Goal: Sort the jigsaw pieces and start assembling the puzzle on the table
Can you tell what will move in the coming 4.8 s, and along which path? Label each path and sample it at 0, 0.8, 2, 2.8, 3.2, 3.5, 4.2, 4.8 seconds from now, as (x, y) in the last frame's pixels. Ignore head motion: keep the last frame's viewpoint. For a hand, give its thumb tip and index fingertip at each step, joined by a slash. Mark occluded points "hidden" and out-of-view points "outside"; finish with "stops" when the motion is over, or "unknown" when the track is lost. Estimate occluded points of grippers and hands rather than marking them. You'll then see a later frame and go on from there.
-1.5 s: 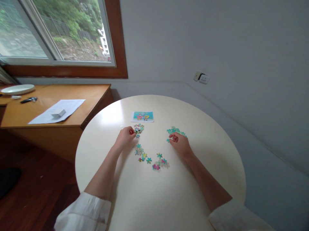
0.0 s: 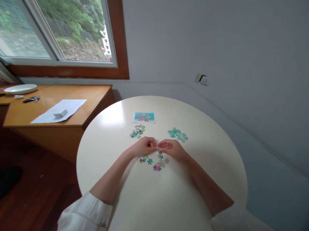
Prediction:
pink and teal jigsaw piece: (157, 148) (135, 135) hidden hidden hidden hidden hidden hidden
teal patterned jigsaw piece: (160, 157) (161, 156) (158, 147) (134, 133) (132, 133) hidden hidden hidden
yellow and green jigsaw piece: (145, 157) (145, 157) hidden (146, 156) (147, 155) (148, 153) (150, 149) (138, 137)
left hand: (159, 149)/(155, 150) (135, 134)/(135, 135) (158, 148)/(154, 153) (135, 135)/(132, 139) (135, 134)/(129, 138) (142, 133)/(134, 137) (153, 146)/(145, 150) (138, 138)/(133, 141)
right hand: (158, 150)/(158, 147) (162, 158)/(160, 155) (158, 148)/(160, 146) (147, 157)/(147, 154) (149, 156)/(148, 155) (151, 155)/(148, 152) (152, 149)/(153, 150) (156, 158)/(154, 156)

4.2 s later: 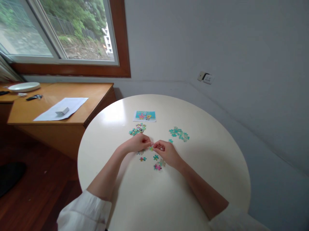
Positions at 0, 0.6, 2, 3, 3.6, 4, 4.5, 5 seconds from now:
yellow and green jigsaw piece: (151, 148) (139, 136) hidden hidden hidden hidden hidden hidden
dark green and teal jigsaw piece: (156, 157) (155, 158) (157, 156) (148, 139) (134, 134) (133, 135) hidden hidden
bright pink jigsaw piece: (158, 167) (158, 167) (158, 167) (158, 167) (158, 167) (157, 162) (156, 155) (151, 144)
left hand: (154, 145)/(145, 149) (139, 137)/(134, 140) (142, 132)/(135, 136) (147, 138)/(142, 142) (135, 134)/(131, 138) (135, 134)/(129, 137) (159, 153)/(150, 155) (151, 143)/(145, 145)
right hand: (153, 148)/(153, 149) (157, 157)/(154, 155) (157, 158)/(157, 155) (158, 151)/(158, 149) (159, 171)/(155, 165) (157, 165)/(159, 165) (156, 157)/(158, 160) (157, 155)/(159, 157)

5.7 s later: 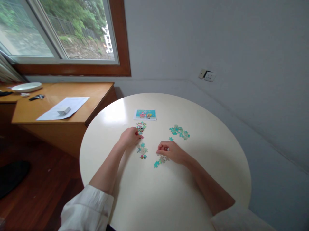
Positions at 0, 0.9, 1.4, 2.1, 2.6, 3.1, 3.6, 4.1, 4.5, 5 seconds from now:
gray-backed pink jigsaw piece: (159, 154) (157, 145) (135, 138) (134, 137) hidden hidden hidden hidden hidden hidden
dark multicolored jigsaw piece: hidden hidden hidden hidden (149, 151) (151, 144) (146, 142) (143, 142) (141, 141) hidden
orange and teal jigsaw piece: (143, 157) (143, 157) (143, 157) (145, 159) (148, 161) stops
left hand: (142, 137)/(137, 138) (159, 147)/(152, 149) (140, 136)/(134, 139) (138, 138)/(131, 140) (142, 137)/(134, 137) (152, 143)/(150, 149) (146, 141)/(140, 144) (142, 142)/(136, 144) (141, 140)/(136, 143) (150, 146)/(149, 147)
right hand: (156, 152)/(159, 154) (157, 146)/(160, 146) (142, 160)/(139, 147) (144, 158)/(142, 152) (148, 152)/(147, 153) (154, 143)/(153, 141) (154, 149)/(153, 147) (156, 151)/(155, 147) (157, 150)/(155, 149) (157, 151)/(156, 150)

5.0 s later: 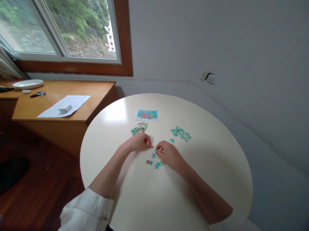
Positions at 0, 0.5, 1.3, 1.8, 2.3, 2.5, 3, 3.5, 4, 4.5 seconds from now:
turquoise jigsaw piece: (156, 151) (156, 147) (155, 140) (174, 139) (180, 143) stops
gray-backed turquoise jigsaw piece: hidden hidden hidden (159, 156) (159, 156) (159, 156) (159, 155) (161, 150) (161, 147) (161, 144)
left hand: (151, 147)/(150, 148) (152, 148)/(152, 152) (153, 138)/(150, 142) (157, 138)/(150, 142) (154, 137)/(148, 140) (151, 133)/(146, 138) (151, 134)/(146, 138) (153, 134)/(149, 140) (161, 145)/(156, 150) (160, 144)/(157, 148)
right hand: (158, 152)/(156, 151) (157, 151)/(157, 149) (159, 146)/(157, 144) (174, 138)/(176, 144) (180, 142)/(186, 147) (167, 145)/(170, 147) (159, 155)/(157, 156) (160, 152)/(160, 150) (161, 147)/(163, 147) (161, 144)/(161, 144)

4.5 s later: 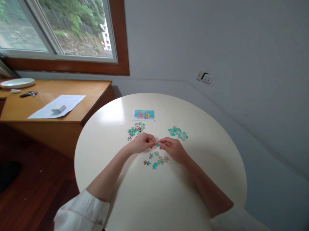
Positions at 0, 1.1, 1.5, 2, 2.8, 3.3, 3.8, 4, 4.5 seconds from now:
gray-backed turquoise jigsaw piece: (158, 144) (172, 142) stops
pale green jigsaw piece: (156, 153) (156, 153) (156, 153) (159, 152) (168, 138) stops
yellow and black jigsaw piece: hidden (162, 157) (162, 157) (162, 157) (162, 157) (162, 157) (164, 155) (162, 149) (157, 146)
left hand: (157, 144)/(154, 148) (152, 137)/(150, 141) (151, 136)/(149, 140) (148, 132)/(145, 137) (149, 133)/(145, 138) (149, 133)/(145, 138) (147, 132)/(143, 137) (147, 133)/(144, 138) (157, 145)/(155, 150)
right hand: (158, 144)/(158, 144) (172, 140)/(173, 142) (165, 142)/(165, 142) (158, 152)/(159, 150) (168, 136)/(168, 138) (168, 135)/(170, 134) (163, 158)/(162, 156) (163, 149)/(164, 153) (160, 146)/(161, 151)

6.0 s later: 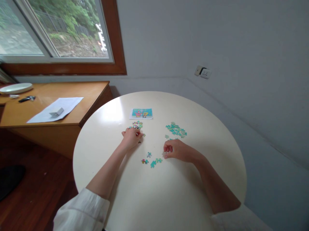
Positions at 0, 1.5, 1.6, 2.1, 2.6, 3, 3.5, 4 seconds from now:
gray-backed blue and pink jigsaw piece: (165, 155) (143, 143) (142, 144) (139, 145) (138, 145) hidden hidden hidden
light blue patterned jigsaw piece: (149, 155) (149, 155) (149, 155) (149, 155) (150, 154) (150, 149) (149, 146) (146, 144)
left hand: (141, 134)/(140, 138) (141, 143)/(139, 146) (139, 145)/(136, 147) (136, 146)/(132, 147) (135, 146)/(131, 147) (149, 147)/(144, 151) (147, 146)/(143, 150) (146, 143)/(140, 146)
right hand: (166, 157)/(166, 155) (157, 146)/(155, 146) (155, 149)/(152, 149) (150, 157)/(148, 154) (151, 156)/(150, 154) (151, 148)/(152, 149) (159, 154)/(160, 153) (160, 160)/(161, 160)

